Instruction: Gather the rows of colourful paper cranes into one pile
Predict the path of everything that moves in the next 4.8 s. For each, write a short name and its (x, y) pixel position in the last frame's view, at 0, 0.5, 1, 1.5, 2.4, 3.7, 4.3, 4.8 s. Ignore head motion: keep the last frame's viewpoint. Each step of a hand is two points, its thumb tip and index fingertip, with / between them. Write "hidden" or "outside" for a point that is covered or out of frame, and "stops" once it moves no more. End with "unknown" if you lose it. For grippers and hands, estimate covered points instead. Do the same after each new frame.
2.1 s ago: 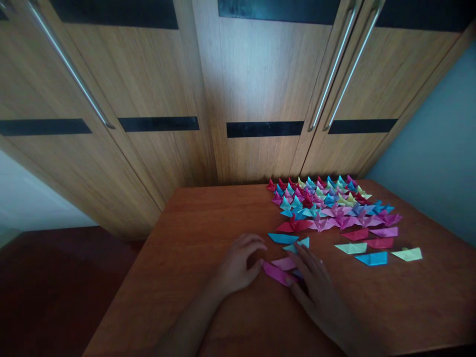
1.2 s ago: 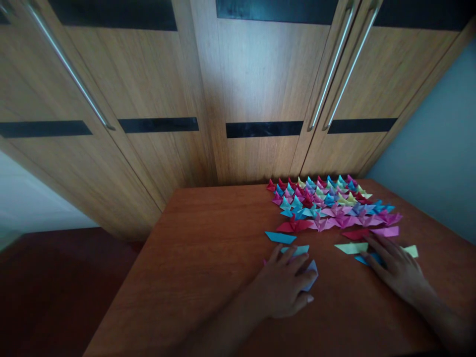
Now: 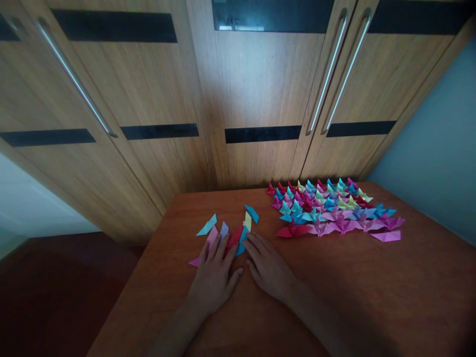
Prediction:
flat magenta folded paper: (196, 262) (197, 247) (203, 245) stops
flat red folded paper: (234, 238) (237, 217) (233, 222) stops
red paper crane: (294, 230) (294, 230) (305, 230) (301, 243) hidden (163, 220) stops
magenta paper crane: hidden hidden hidden (313, 234) (204, 204) (200, 197) stops
blue paper crane: hidden hidden hidden (295, 221) (260, 223) (243, 212) (196, 204) (194, 209)
pale blue and pink crane pair: hidden hidden hidden hidden (284, 227) (273, 216) (218, 206) (216, 205)
left hand: (239, 267)/(240, 241) (246, 236)/(239, 218) (311, 234)/(299, 207) (301, 250)/(304, 234) unknown
right hand: (252, 259)/(241, 241) (284, 262)/(273, 245) (338, 214)/(346, 204) (320, 229)/(312, 221) (216, 213)/(213, 204) (280, 215)/(275, 213) (225, 201)/(227, 197) (320, 205)/(317, 200)

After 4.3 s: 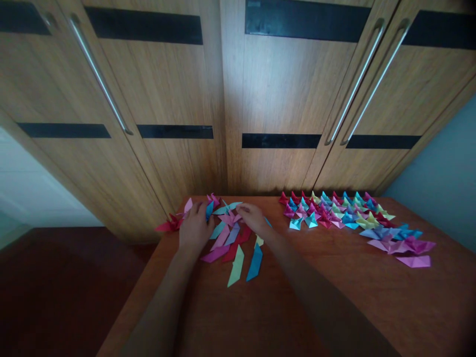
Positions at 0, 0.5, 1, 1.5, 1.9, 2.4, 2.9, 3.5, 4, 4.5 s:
bunch of pink and blue cranes: (399, 241) (399, 241) (399, 241) (371, 253) (356, 250) (338, 250) (228, 228) (227, 236) stops
left hand: (211, 215)/(211, 203) (243, 223)/(247, 211) (270, 249)/(279, 240) (308, 272)/(313, 251) (366, 288)/(357, 235) (328, 261)/(343, 241) (218, 234)/(218, 222) (204, 242)/(208, 229) (296, 240)/(292, 213) (313, 238)/(308, 213)
right hand: (238, 208)/(240, 203) (343, 221)/(338, 214) (421, 230)/(414, 226) (387, 250)/(379, 238) (363, 247)/(356, 234) (347, 242)/(342, 237) (242, 210)/(238, 205) (276, 228)/(270, 220) (319, 207)/(319, 197) (307, 215)/(307, 208)

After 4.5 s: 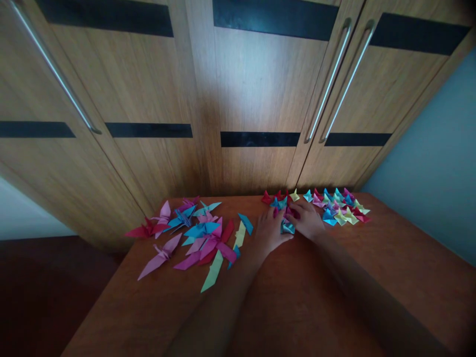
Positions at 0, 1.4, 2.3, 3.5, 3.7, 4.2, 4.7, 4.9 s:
bunch of mostly pink origami: (288, 218) (255, 244) (189, 256) (188, 250) (183, 254) stops
bunch of red and blue origami: (280, 200) (280, 200) (280, 200) (280, 200) (280, 200) (283, 203) (281, 206) (280, 211)
left hand: (293, 238)/(288, 212) (253, 243)/(257, 222) (199, 328)/(206, 292) (194, 290)/(204, 267) (246, 271)/(246, 239) (290, 232)/(280, 194) (287, 230)/(280, 201) (285, 232)/(281, 209)
right hand: (288, 214)/(288, 207) (266, 222)/(258, 220) (260, 257)/(254, 242) (263, 258)/(256, 246) (297, 220)/(294, 212) (288, 188)/(293, 183) unknown

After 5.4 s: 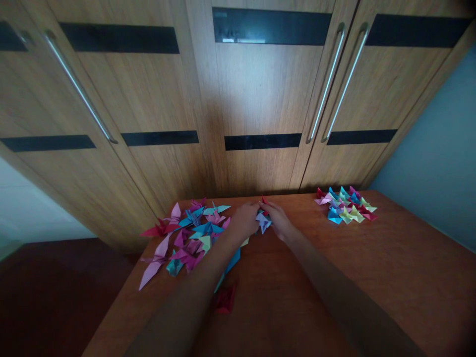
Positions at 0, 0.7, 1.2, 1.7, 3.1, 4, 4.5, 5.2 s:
bunch of red and blue origami: (263, 217) (244, 219) (240, 222) (240, 222) hidden hidden hidden hidden
bunch of yellow, pink and blue origami: (347, 211) (347, 211) (346, 210) hidden (234, 235) (205, 244) (199, 246) (199, 246)
left hand: (255, 220)/(261, 210) (240, 218)/(248, 205) (285, 238)/(292, 223) (312, 254)/(309, 224) (233, 247)/(224, 213) (235, 254)/(245, 238) (235, 257)/(246, 242) (233, 256)/(242, 243)
right hand: (260, 203)/(256, 206) (264, 218)/(262, 210) (351, 201)/(350, 197) unknown

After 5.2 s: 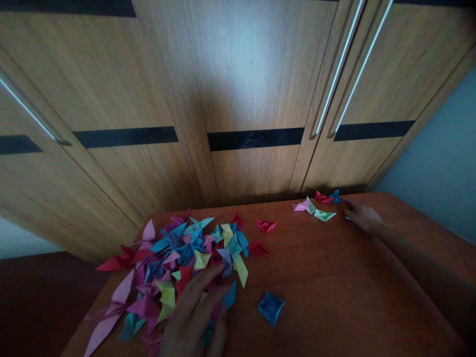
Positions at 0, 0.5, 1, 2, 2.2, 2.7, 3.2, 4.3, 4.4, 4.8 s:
bunch of green, red and blue origami: (321, 205) (324, 213) (316, 234) (322, 272) (324, 271) (323, 306) (335, 346) hidden hidden hidden
left hand: (217, 310)/(231, 288) (216, 312)/(232, 291) (221, 324)/(239, 302) (234, 323)/(252, 298) (252, 325)/(265, 291) outside/(303, 294) (350, 352)/(310, 268) (164, 276)/(165, 255) (165, 278)/(165, 258) (200, 292)/(199, 264)
right hand: (344, 210)/(341, 201) (320, 194)/(321, 191) (306, 224)/(303, 214) unknown

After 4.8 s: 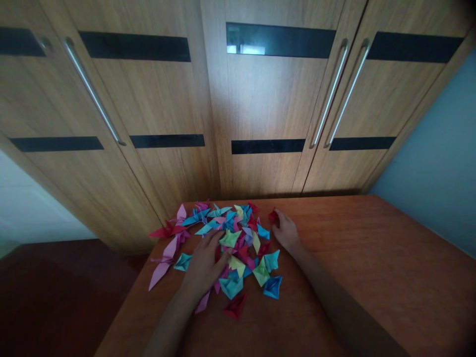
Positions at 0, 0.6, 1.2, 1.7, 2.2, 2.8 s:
blue origami boat: (272, 288) (272, 288) (274, 293) (258, 296) stops
small red origami boat: (274, 218) (233, 219) hidden hidden hidden hidden
left hand: (227, 249)/(225, 233) (218, 246)/(214, 231) (269, 325)/(277, 305) (253, 316)/(261, 308) (287, 318)/(284, 314) (255, 257)/(261, 259)
right hand: (274, 227)/(272, 211) (240, 221)/(238, 210) (294, 302)/(276, 275) (277, 280)/(263, 273) (270, 240)/(263, 231) (252, 219)/(248, 211)

